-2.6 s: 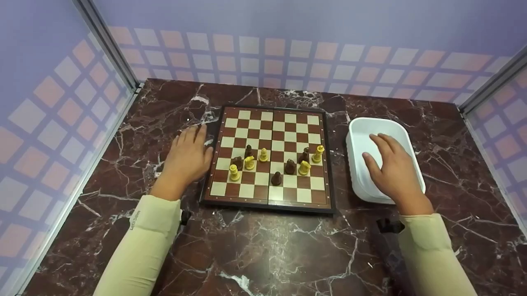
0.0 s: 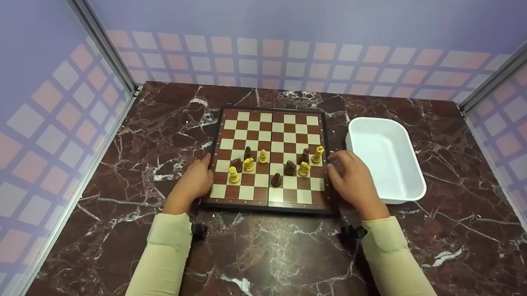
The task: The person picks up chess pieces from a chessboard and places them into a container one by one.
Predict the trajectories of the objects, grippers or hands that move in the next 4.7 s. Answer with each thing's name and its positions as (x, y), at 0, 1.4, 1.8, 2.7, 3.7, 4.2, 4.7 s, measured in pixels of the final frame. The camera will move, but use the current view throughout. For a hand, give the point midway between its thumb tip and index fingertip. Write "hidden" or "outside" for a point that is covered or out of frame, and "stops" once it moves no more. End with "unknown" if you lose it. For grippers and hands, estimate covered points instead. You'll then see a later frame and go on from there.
yellow chess knight: (304, 169) (302, 169) (303, 168) (321, 156) (361, 146) (374, 148) (392, 187)
right hand: (326, 159) (301, 162) (302, 160) (324, 149) (363, 137) (374, 138) (372, 137)

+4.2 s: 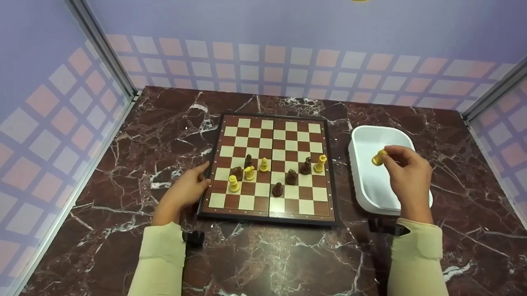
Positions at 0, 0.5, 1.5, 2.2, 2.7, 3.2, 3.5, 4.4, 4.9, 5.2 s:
yellow chess knight: (380, 158) (399, 199) stops
tall yellow chess king: (320, 164) (320, 164) (320, 164) (320, 164) (318, 164) (319, 165) (321, 163) (334, 157) (344, 154) (354, 152)
right hand: (379, 148) (377, 147) (343, 146) (321, 153) (317, 156) (319, 155) (320, 154) (334, 147) (347, 144) (358, 141)

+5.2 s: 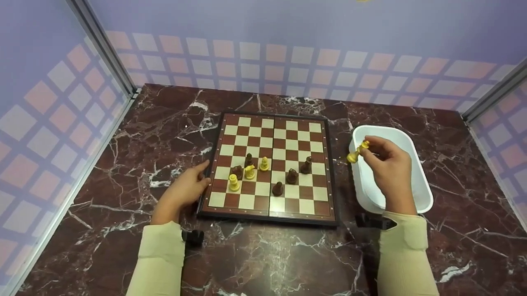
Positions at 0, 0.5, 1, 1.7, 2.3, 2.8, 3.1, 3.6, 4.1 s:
tall yellow chess king: (357, 152) (368, 152) (379, 153) (378, 197) stops
right hand: (359, 141) (371, 141) (379, 142) (386, 143) (373, 143) unknown

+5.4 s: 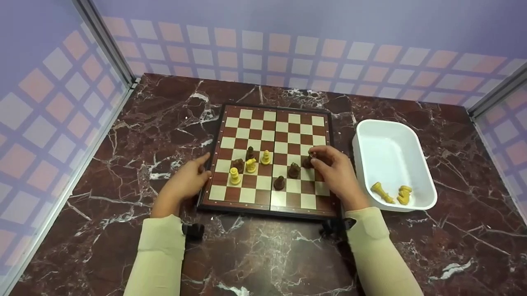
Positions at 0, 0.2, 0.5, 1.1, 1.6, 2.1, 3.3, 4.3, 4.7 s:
tall dark brown chess queen: (308, 161) (308, 161) (311, 160) (321, 157) (332, 155) (349, 153) (384, 153) (404, 153) (394, 188)
right hand: (308, 152) (308, 152) (312, 148) (320, 146) (330, 144) (343, 139) (373, 137) (391, 137) (392, 136)

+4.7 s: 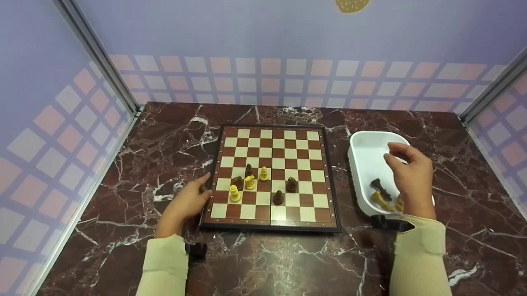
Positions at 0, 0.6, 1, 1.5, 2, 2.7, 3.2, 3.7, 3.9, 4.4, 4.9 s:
right hand: (383, 146) (372, 146) (363, 146) (353, 148) (340, 152) (321, 160) (309, 166) (298, 172) (295, 175) (287, 182) (278, 188)

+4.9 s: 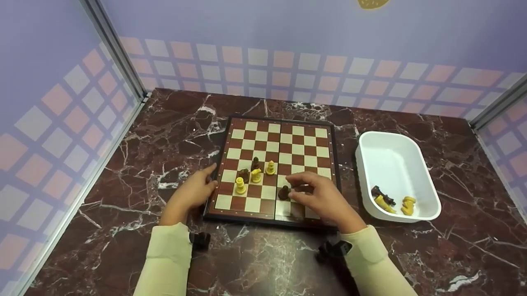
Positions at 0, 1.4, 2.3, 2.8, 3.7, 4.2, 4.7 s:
dark brown chess bishop: (284, 192) (283, 192) (288, 187) (299, 180) (325, 167) (343, 162) (361, 157)
right hand: (285, 183) (280, 184) (286, 179) (299, 172) (326, 159) (344, 151) (365, 147)

